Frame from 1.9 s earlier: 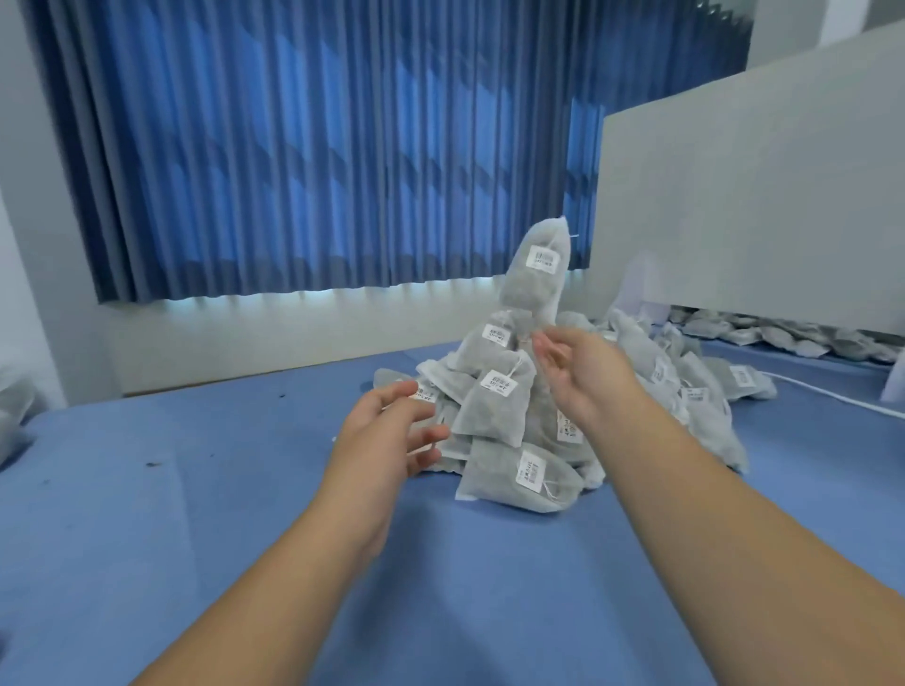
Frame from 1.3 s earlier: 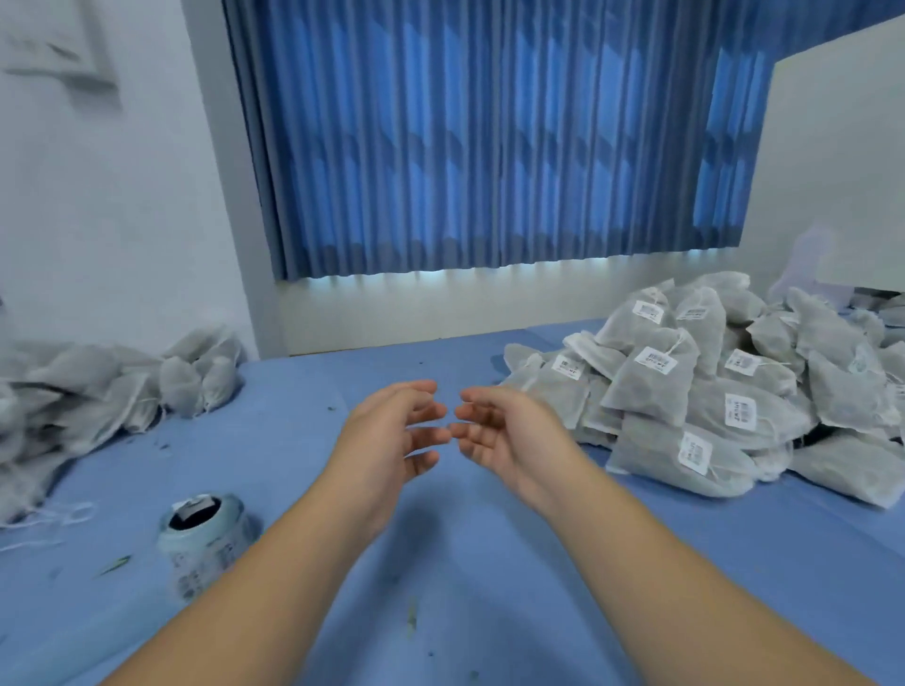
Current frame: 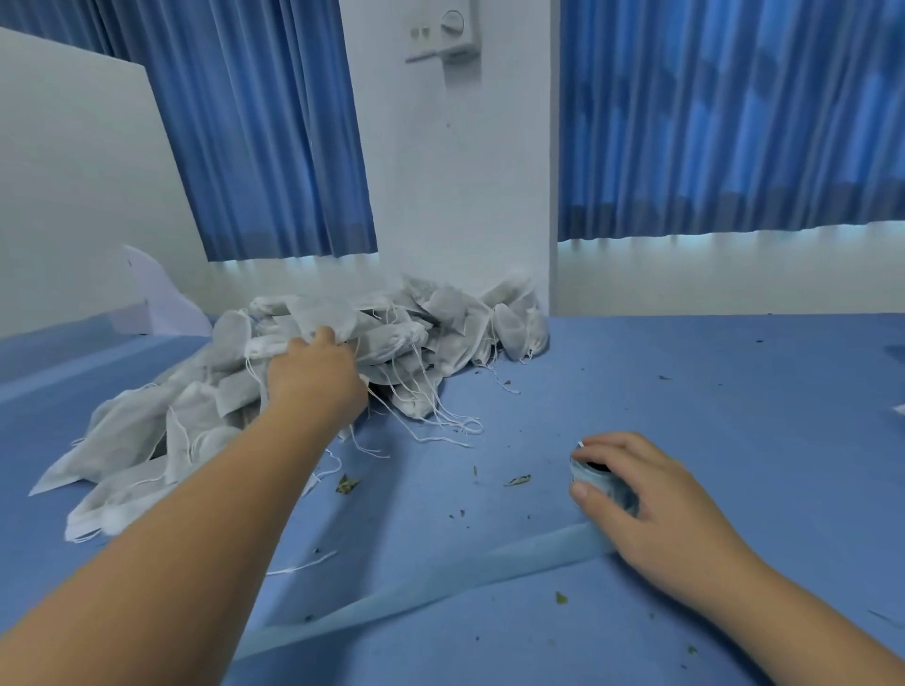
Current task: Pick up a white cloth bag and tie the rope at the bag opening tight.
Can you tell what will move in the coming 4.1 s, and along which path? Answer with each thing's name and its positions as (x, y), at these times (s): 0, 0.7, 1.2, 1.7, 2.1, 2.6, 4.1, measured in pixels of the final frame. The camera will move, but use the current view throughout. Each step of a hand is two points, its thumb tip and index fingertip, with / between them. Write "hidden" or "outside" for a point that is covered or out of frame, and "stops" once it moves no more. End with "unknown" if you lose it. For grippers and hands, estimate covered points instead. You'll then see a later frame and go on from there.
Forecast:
white drawstring cloth bag: hidden (621, 344) (869, 421) (861, 481) (894, 523) (797, 626) (812, 666)
left hand: (344, 379)/(339, 356) (609, 303)/(624, 308) (831, 459)/(896, 419) (869, 502)/(896, 437) (892, 524)/outside (886, 474)/outside outside
right hand: (572, 487)/(564, 460) (683, 419)/(684, 394) (860, 449)/(834, 458) (859, 480)/outside outside (887, 508)/(897, 546) outside

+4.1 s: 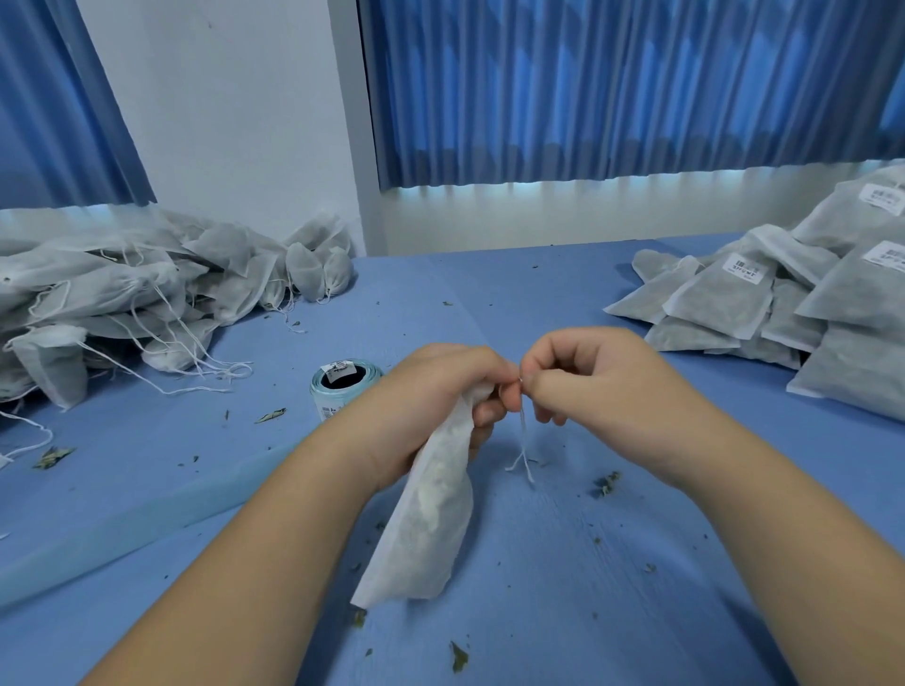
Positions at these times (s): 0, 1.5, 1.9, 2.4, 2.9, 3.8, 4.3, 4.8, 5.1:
white drawstring cloth bag: (428, 509) (431, 497) (427, 486) (438, 494) (447, 506) (457, 509) (444, 489) (431, 498) (434, 485)
left hand: (513, 376)/(507, 411) (544, 382)/(533, 402) (525, 368)/(520, 391) (525, 357)/(518, 382) (519, 356)/(522, 376) (520, 353)/(524, 379) (525, 368)/(525, 392) (523, 377)/(518, 390) (506, 363)/(504, 379)
right hand: (516, 384)/(521, 401) (549, 396)/(538, 405) (519, 386)/(509, 362) (539, 348)/(530, 349) (525, 373)/(519, 361) (532, 377)/(521, 385) (525, 365)/(531, 358) (524, 365)/(526, 364) (529, 359)/(524, 370)

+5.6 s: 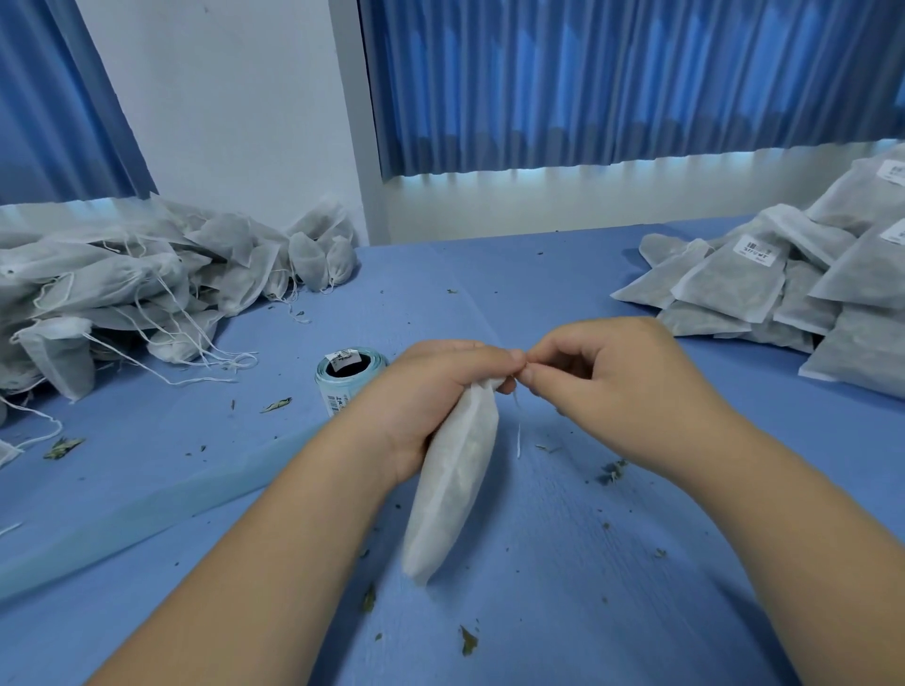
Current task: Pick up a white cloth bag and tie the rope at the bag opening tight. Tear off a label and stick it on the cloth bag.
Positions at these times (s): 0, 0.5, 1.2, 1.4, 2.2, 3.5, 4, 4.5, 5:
white drawstring cloth bag: (452, 474) (437, 472) (444, 473) (462, 465) (513, 388) (277, 494) stops
white barcode label: hidden hidden hidden hidden hidden hidden hidden (346, 431) (374, 449)
left hand: (524, 364)/(509, 387) (527, 362)/(503, 384) (504, 346)/(492, 374) (543, 365)/(527, 391) (505, 346)/(509, 357) (239, 461)/(244, 483) (248, 461)/(256, 477) (244, 459)/(249, 479) (238, 463)/(237, 487)
right hand: (516, 368)/(511, 390) (551, 328)/(560, 331) (575, 320)/(600, 335) (602, 292)/(648, 299) (527, 365)/(512, 366) (331, 443)/(311, 436) (339, 439)/(336, 451) (363, 439)/(332, 443) (386, 438)/(383, 423)

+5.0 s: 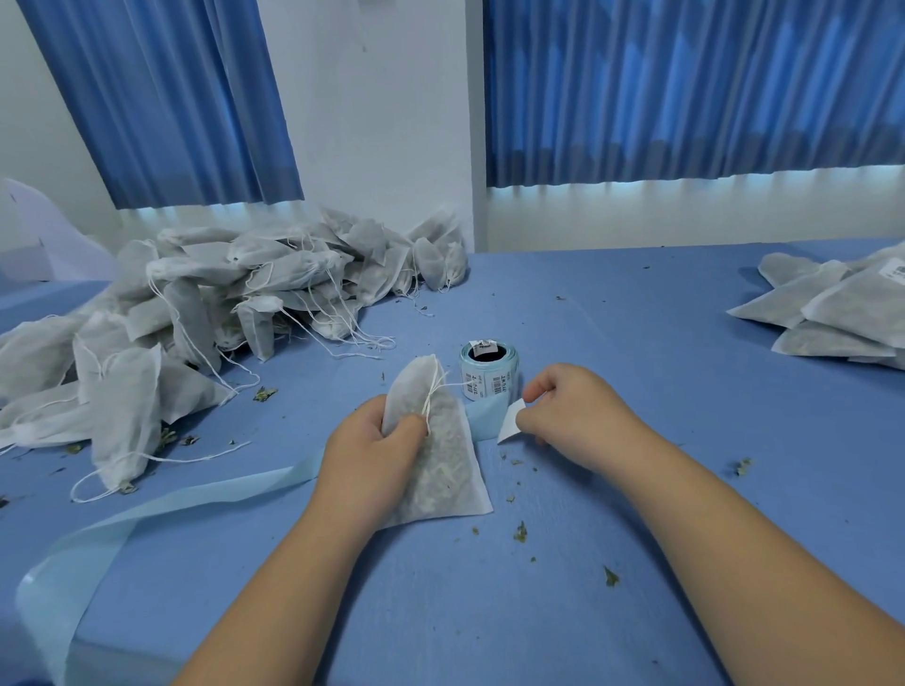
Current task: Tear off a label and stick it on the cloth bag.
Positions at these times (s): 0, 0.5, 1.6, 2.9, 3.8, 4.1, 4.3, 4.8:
white drawstring cloth bag: (440, 446) (444, 446) (586, 435) (588, 418) outside outside outside outside
white barcode label: (512, 421) (544, 408) (597, 348) (588, 389) outside outside outside hidden
left hand: (410, 416)/(407, 436) (419, 413)/(424, 429) (583, 414)/(596, 403) (580, 362)/(595, 384) outside outside outside outside
right hand: (523, 414)/(521, 401) (565, 409)/(537, 395) (619, 359)/(606, 351) (590, 372)/(585, 383) outside outside outside outside

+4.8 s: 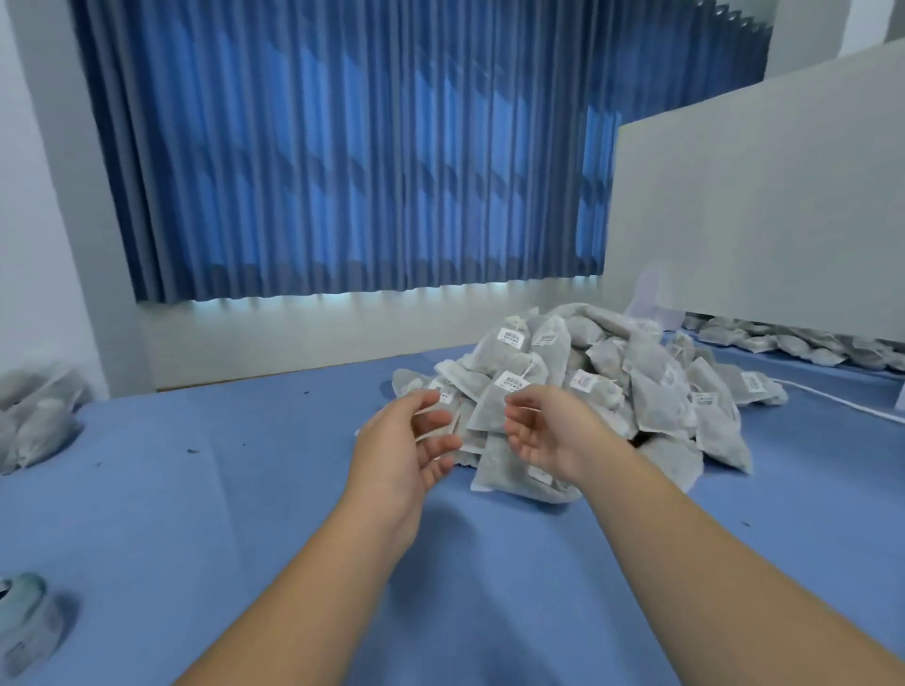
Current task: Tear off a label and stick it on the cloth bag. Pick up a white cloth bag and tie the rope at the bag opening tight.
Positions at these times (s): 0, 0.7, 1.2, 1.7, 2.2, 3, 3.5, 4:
white drawstring cloth bag: hidden hidden hidden hidden outside (180, 509) (129, 559) (114, 677)
left hand: (428, 396)/(444, 399) outside outside outside outside (188, 491)/(195, 479) (126, 552)/(160, 534) (159, 596)/(163, 625)
right hand: (505, 404)/(505, 406) (6, 550)/outside outside outside outside (197, 509)/(177, 510) (182, 548)/(182, 565) (173, 563)/(164, 585)

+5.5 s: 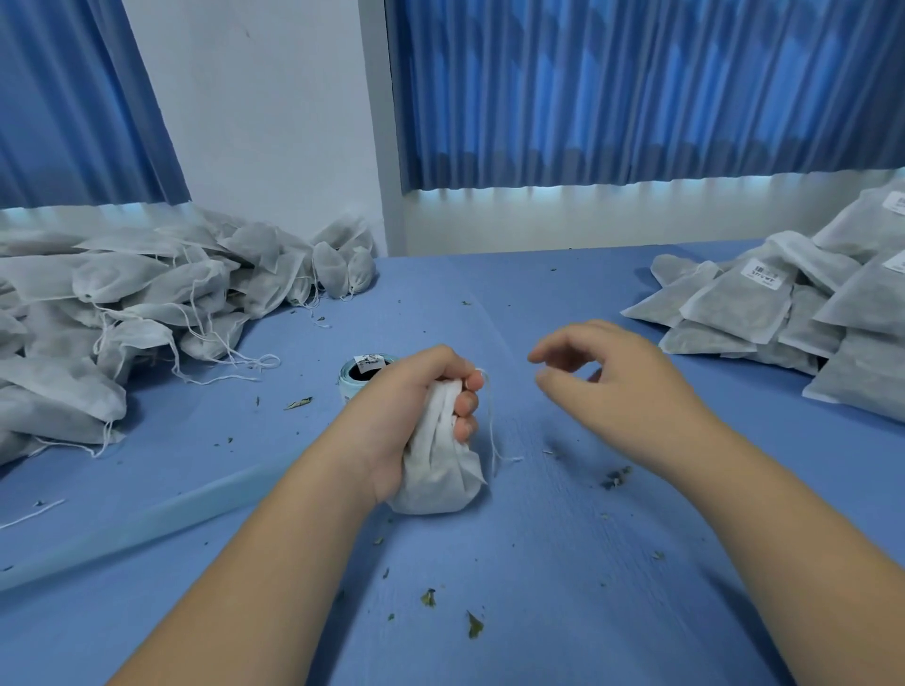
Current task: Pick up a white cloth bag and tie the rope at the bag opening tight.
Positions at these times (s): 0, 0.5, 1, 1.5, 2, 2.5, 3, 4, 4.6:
white drawstring cloth bag: (440, 455) (445, 461) (454, 470) (455, 474) (452, 469) (459, 471) (476, 483) (459, 488) (462, 484)
left hand: (474, 374)/(475, 396) (487, 387)/(488, 410) (507, 401)/(504, 428) (517, 408)/(517, 420) (512, 392)/(505, 402) (508, 386)/(503, 400) (512, 381)/(519, 400) (523, 404)/(526, 422) (503, 383)/(506, 411)
right hand: (539, 373)/(526, 367) (496, 387)/(497, 404) (513, 408)/(508, 417) (524, 411)/(522, 421) (517, 393)/(527, 386) (512, 389)/(501, 389) (520, 396)/(514, 405) (524, 403)/(520, 413) (512, 400)/(514, 408)

